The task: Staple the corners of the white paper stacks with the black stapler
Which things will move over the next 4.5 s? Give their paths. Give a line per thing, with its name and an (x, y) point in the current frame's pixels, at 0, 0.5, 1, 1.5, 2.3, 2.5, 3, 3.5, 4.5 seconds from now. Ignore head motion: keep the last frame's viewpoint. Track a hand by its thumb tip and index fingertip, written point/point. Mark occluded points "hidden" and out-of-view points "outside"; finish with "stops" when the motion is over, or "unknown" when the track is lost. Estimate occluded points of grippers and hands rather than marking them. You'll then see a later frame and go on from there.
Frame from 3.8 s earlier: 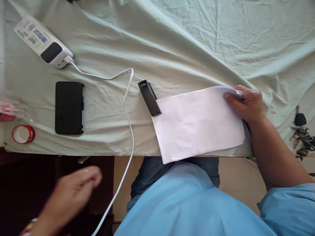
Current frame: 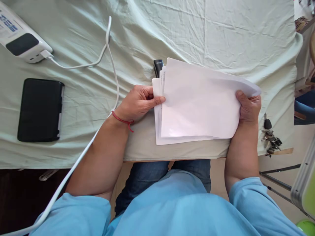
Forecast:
white paper stack: (201, 104) (200, 111) (200, 115) (199, 112) (199, 112) (199, 111) (197, 110) (192, 109) (206, 72)
left hand: (173, 100)/(165, 104) (170, 89)/(149, 102) (169, 93)/(159, 98) (164, 89)/(160, 96) (158, 84)/(158, 75) (158, 85)/(162, 84) (158, 82)/(158, 84) (161, 88)/(153, 67) (163, 90)/(160, 85)
right hand: (234, 91)/(241, 90) (233, 95)/(240, 94) (232, 96)/(236, 92) (234, 94)/(235, 91) (236, 94)/(237, 92) (234, 94)/(235, 93) (233, 92)/(233, 91) (232, 98)/(229, 92) (231, 99)/(237, 98)

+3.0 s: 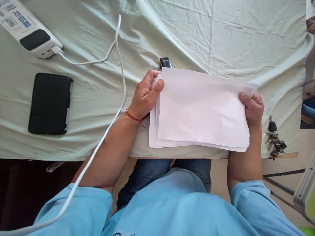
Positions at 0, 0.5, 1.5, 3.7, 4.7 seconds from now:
white paper stack: (201, 109) (196, 108) (213, 71) (206, 116) (202, 123)
left hand: (164, 80)/(163, 82) (166, 86)/(159, 65) (168, 88)/(166, 83) (178, 101)/(169, 104) (172, 100)/(173, 105)
right hand: (239, 93)/(238, 92) (237, 99)/(234, 93) (237, 100)/(243, 98) (244, 105)/(239, 98) (227, 104)/(225, 106)

